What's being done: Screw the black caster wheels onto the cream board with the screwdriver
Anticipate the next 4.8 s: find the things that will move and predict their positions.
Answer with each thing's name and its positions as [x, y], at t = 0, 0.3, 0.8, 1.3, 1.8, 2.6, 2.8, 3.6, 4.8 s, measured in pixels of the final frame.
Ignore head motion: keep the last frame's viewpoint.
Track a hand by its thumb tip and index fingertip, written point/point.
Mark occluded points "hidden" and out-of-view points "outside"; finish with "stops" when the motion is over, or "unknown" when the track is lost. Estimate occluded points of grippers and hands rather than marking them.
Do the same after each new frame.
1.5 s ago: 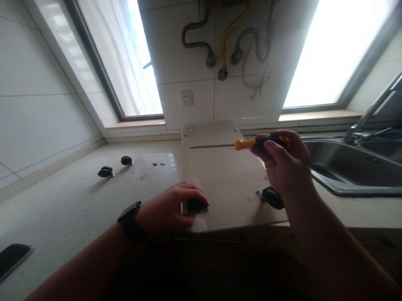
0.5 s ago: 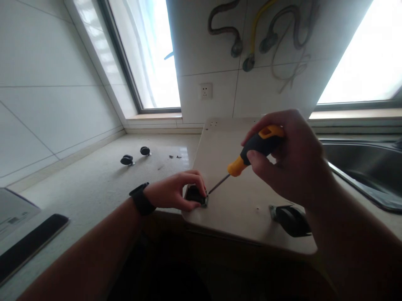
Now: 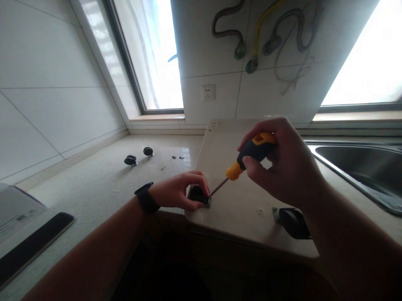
yellow and black screwdriver: [244, 161] [243, 161] [235, 162] [216, 156] [205, 152] [215, 152] [212, 158] hidden [222, 154]
black caster wheel: [199, 195] [198, 195] [198, 195] [200, 196] [203, 203] [203, 196] stops
left hand: [201, 207]/[208, 200] [202, 207]/[208, 200] [202, 208]/[208, 199] [205, 211]/[208, 196] [218, 187]/[214, 181] [202, 207]/[219, 189] [201, 206]/[218, 188] [221, 213]/[212, 192] [202, 204]/[217, 181]
right hand: [244, 160]/[249, 138] [243, 161]/[246, 138] [234, 164]/[237, 142] [208, 165]/[204, 140] [189, 163]/[199, 144] [207, 156]/[205, 145] [214, 170]/[204, 153] unknown

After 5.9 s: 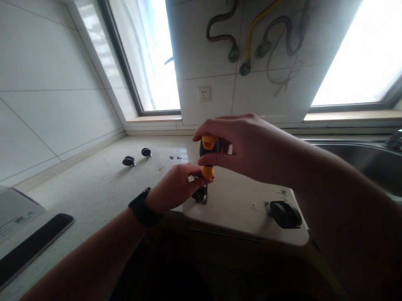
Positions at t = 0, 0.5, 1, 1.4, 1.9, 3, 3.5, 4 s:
left hand: [212, 180]/[213, 179] [213, 180]/[212, 181] [217, 182]/[210, 181] [213, 179]/[214, 179] [215, 180]/[212, 178] [191, 193]/[208, 183] [211, 190]/[211, 186] [216, 180]/[209, 179]
right hand: [199, 159]/[197, 144] [205, 157]/[192, 143] [192, 153]/[221, 149] [215, 153]/[205, 149] [192, 151]/[218, 144] [199, 147]/[208, 138] [216, 160]/[207, 145] [196, 161]/[212, 148]

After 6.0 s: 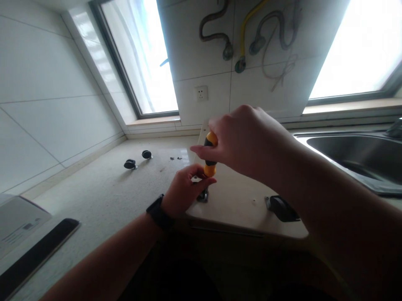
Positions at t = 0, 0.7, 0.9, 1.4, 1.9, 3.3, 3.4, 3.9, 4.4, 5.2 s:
yellow and black screwdriver: [210, 156] [211, 156] [209, 155] [205, 156] [195, 160] [187, 146] [189, 147] [188, 147] [186, 148] [181, 149]
black caster wheel: [202, 195] [202, 195] [202, 195] [202, 195] [197, 192] [188, 184] stops
left hand: [215, 179]/[210, 178] [214, 178]/[216, 178] [216, 180]/[214, 178] [214, 179]/[215, 181] [202, 199]/[211, 189] [196, 169]/[198, 173] stops
right hand: [190, 151]/[213, 146] [200, 162]/[214, 151] [186, 155]/[214, 147] [212, 155]/[195, 145] [198, 157]/[180, 143] [176, 146]/[192, 133] [179, 146]/[186, 127] [181, 145]/[178, 136] [169, 147]/[186, 138] [176, 149]/[172, 134]

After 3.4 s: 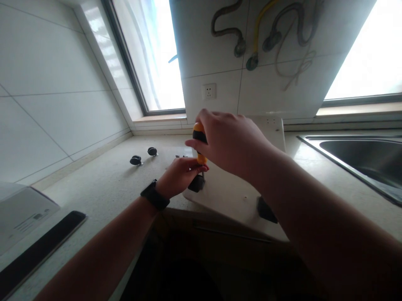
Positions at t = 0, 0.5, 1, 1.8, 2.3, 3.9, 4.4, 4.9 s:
yellow and black screwdriver: [200, 145] [200, 145] [197, 146] [192, 147] [202, 144] hidden [309, 197] [319, 189]
cream board: [236, 182] [236, 182] [236, 182] [236, 182] [236, 182] [245, 164] stops
black caster wheel: [197, 183] [197, 183] [197, 183] [197, 183] [197, 183] [196, 169] [190, 162] [184, 154]
left hand: [205, 169]/[207, 171] [205, 170]/[208, 171] [205, 170]/[209, 170] [202, 170]/[206, 171] [206, 172]/[207, 165] [203, 177]/[207, 161] [194, 162]/[192, 145] [251, 247]/[254, 214]
right hand: [189, 144]/[198, 124] [192, 142]/[189, 133] [179, 144]/[197, 135] [187, 147]/[183, 131] [199, 142]/[195, 125] unknown

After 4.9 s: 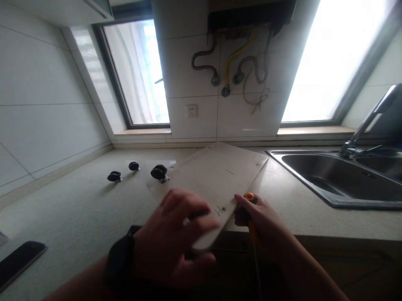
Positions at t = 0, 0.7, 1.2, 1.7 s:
yellow and black screwdriver: [275, 196] [284, 188] [294, 210] [311, 248]
cream board: [212, 181] [213, 177] [223, 174] [226, 173]
black caster wheel: [160, 173] [159, 165] [176, 153] [189, 144]
left hand: [210, 249]/[215, 221] [205, 243]/[225, 225] [193, 216]/[198, 214] [183, 200]/[190, 196]

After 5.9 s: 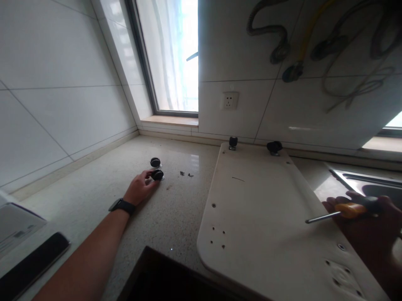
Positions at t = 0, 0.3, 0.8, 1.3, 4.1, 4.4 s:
yellow and black screwdriver: [349, 210] [345, 209] hidden hidden [361, 218] [362, 219]
black caster wheel: [157, 175] [159, 175] [188, 186] [210, 217] [218, 226] [219, 227]
left hand: [158, 181]/[155, 173] [164, 181]/[160, 171] [188, 191]/[188, 177] [212, 234]/[217, 206] [213, 237]/[224, 214] [216, 240]/[224, 215]

